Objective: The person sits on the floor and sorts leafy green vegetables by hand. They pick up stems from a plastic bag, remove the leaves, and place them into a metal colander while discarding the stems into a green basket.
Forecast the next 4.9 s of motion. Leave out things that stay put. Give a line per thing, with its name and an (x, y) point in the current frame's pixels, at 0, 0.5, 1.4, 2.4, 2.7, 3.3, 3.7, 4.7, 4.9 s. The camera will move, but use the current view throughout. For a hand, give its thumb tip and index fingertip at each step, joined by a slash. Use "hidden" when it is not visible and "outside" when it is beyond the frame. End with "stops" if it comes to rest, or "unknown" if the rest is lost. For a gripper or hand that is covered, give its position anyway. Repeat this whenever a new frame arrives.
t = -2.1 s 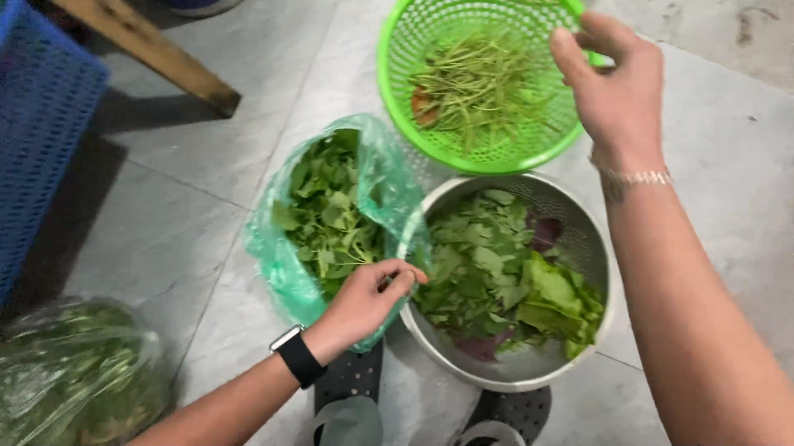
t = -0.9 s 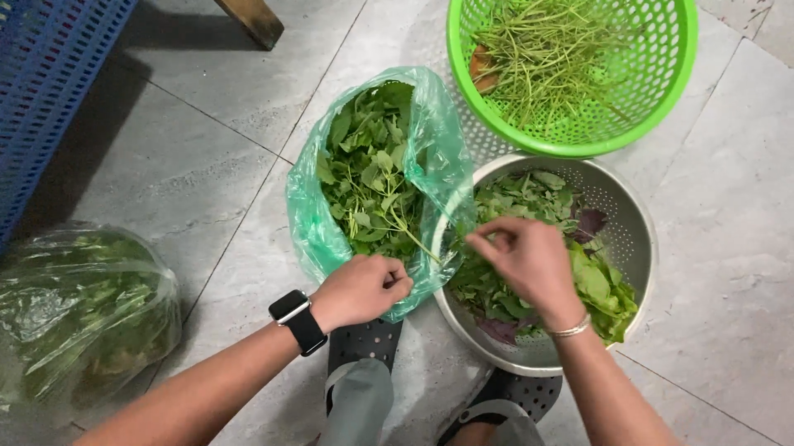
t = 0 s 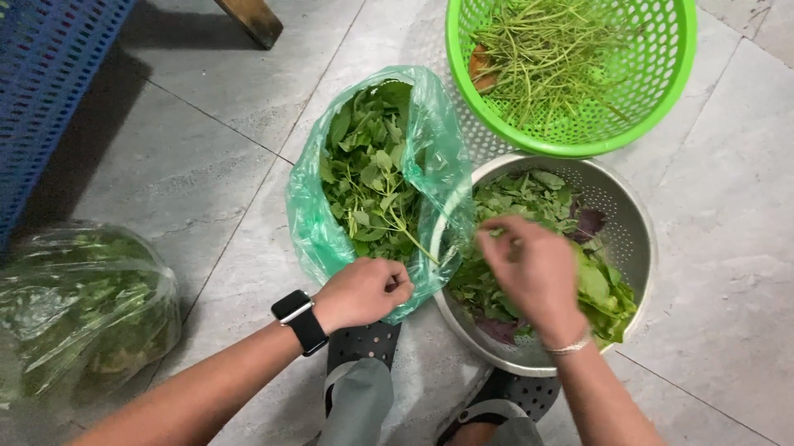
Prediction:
leafy green sprig: (393, 221) (383, 218) (549, 240) outside (771, 329) (727, 331) (708, 337) (642, 341) (653, 325)
left hand: (410, 290)/(405, 300) (419, 294)/(409, 300) (516, 283)/(517, 279) (643, 317)/(655, 300) (626, 325)/(646, 307) (608, 325)/(605, 313) (607, 312)/(599, 312) (618, 315)/(617, 304) (618, 278)/(617, 272)
right hand: (478, 235)/(479, 227) (420, 265)/(425, 264) (509, 307)/(506, 290) (612, 349)/(614, 334) (601, 356)/(604, 339) (589, 361)/(588, 349) (593, 351)/(582, 339) (573, 350)/(566, 350) (603, 340)/(584, 345)

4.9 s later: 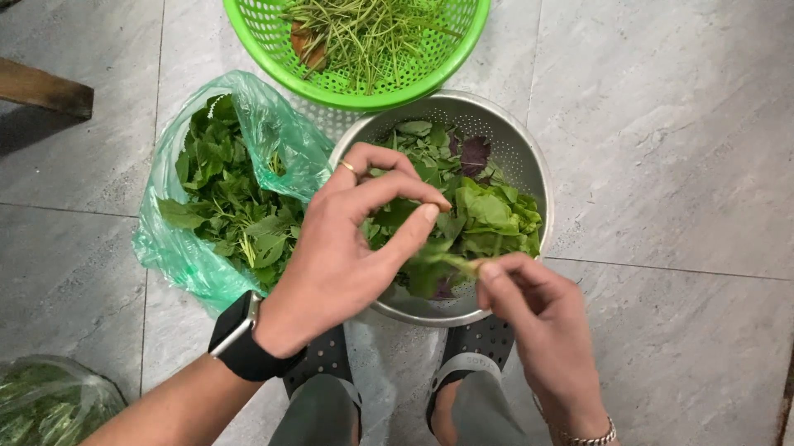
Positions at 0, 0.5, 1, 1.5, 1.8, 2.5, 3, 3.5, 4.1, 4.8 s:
leafy green sprig: (440, 258) (474, 229) (470, 225) (469, 249) (467, 245) (457, 235) (459, 220) (449, 196) (480, 227) (469, 235)
left hand: (434, 213)/(440, 206) (457, 257)/(457, 245) (438, 239)/(445, 232) (454, 246)/(464, 228) (451, 248)/(450, 235) (448, 248)/(450, 234) (423, 222)/(426, 215) (451, 247)/(459, 238) (462, 257)/(441, 255) (449, 267)/(449, 256)
right hand: (482, 271)/(469, 282) (512, 257)/(487, 256) (503, 258)/(484, 264) (488, 269)/(474, 275) (494, 262)/(474, 267) (490, 261)/(474, 267) (497, 258)/(486, 273) (481, 275)/(468, 233) (474, 267)/(474, 263) (465, 271)/(460, 270)

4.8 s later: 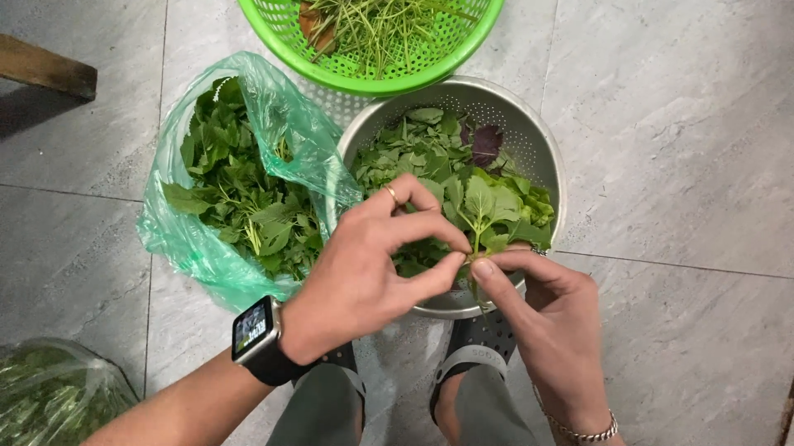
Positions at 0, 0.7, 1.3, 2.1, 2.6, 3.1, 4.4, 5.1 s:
leafy green sprig: (481, 229) (489, 232) (481, 235) (471, 245) (459, 270) (446, 265) (456, 249) (471, 245)
left hand: (461, 261)/(461, 250) (448, 256)/(448, 243) (459, 258)/(463, 222) (458, 269)/(457, 258) (455, 253)/(464, 220) (438, 218)/(440, 212) (449, 272)/(450, 256) (453, 275)/(443, 259)
right hand: (476, 266)/(470, 265) (488, 263)/(482, 269) (471, 275)/(468, 263) (461, 282)/(461, 280) (462, 284)/(463, 285) (464, 279)/(462, 280) (467, 275)/(466, 268) (461, 280)/(467, 284)

